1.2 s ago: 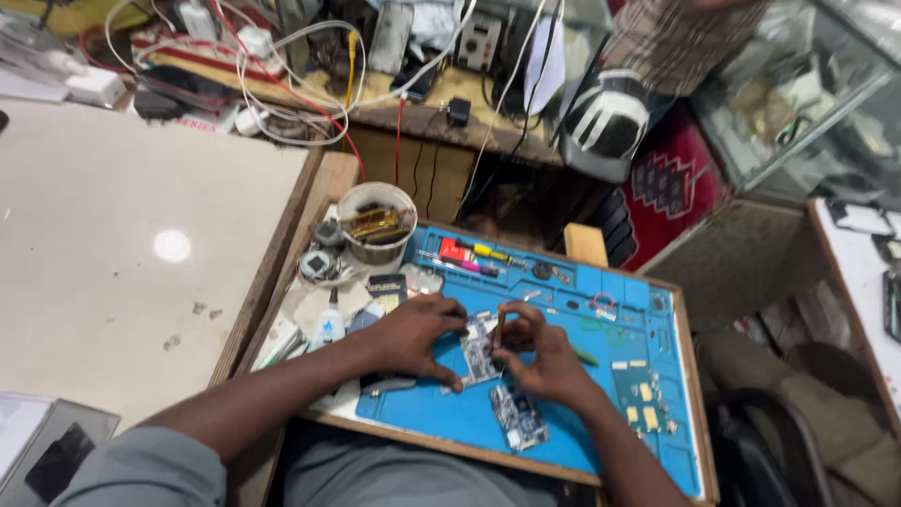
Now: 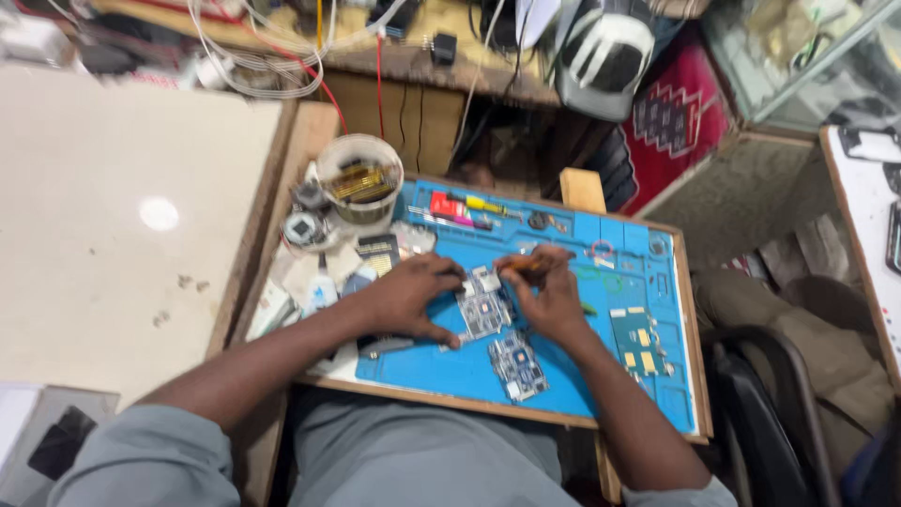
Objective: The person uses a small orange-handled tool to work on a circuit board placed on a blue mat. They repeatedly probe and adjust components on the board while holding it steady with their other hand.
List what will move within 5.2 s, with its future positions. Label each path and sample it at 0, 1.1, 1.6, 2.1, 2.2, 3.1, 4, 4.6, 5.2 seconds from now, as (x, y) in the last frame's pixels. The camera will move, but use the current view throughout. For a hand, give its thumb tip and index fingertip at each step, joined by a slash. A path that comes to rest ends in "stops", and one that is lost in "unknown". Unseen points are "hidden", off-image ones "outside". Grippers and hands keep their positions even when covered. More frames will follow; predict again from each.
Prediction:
small orange-handled tool: (522, 263) (515, 270) (520, 267) (518, 268) (519, 267) (493, 286) (489, 278) (488, 279) (498, 285)
left hand: (453, 348)/(460, 288) (452, 350)/(457, 291) (452, 350)/(456, 292) (450, 350)/(455, 290) (451, 351)/(456, 291) (452, 349)/(456, 292) (447, 350)/(451, 294) (448, 353)/(452, 293) (540, 136)/(518, 134)
right hand: (510, 270)/(537, 253) (506, 274)/(515, 263) (512, 273)/(521, 257) (510, 275)/(518, 261) (508, 277)/(517, 264) (479, 304)/(496, 271) (487, 303)/(493, 256) (484, 309)/(489, 257) (495, 306)/(502, 261)

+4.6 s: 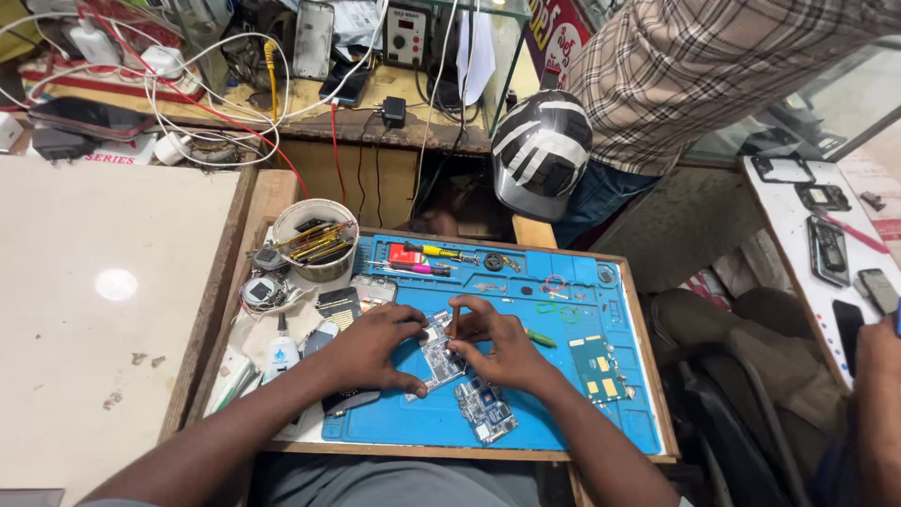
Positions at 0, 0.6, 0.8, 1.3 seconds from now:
left hand: (421, 400)/(422, 339) (496, 183)/(476, 181) (498, 179)/(496, 187) (498, 187)/(507, 188)

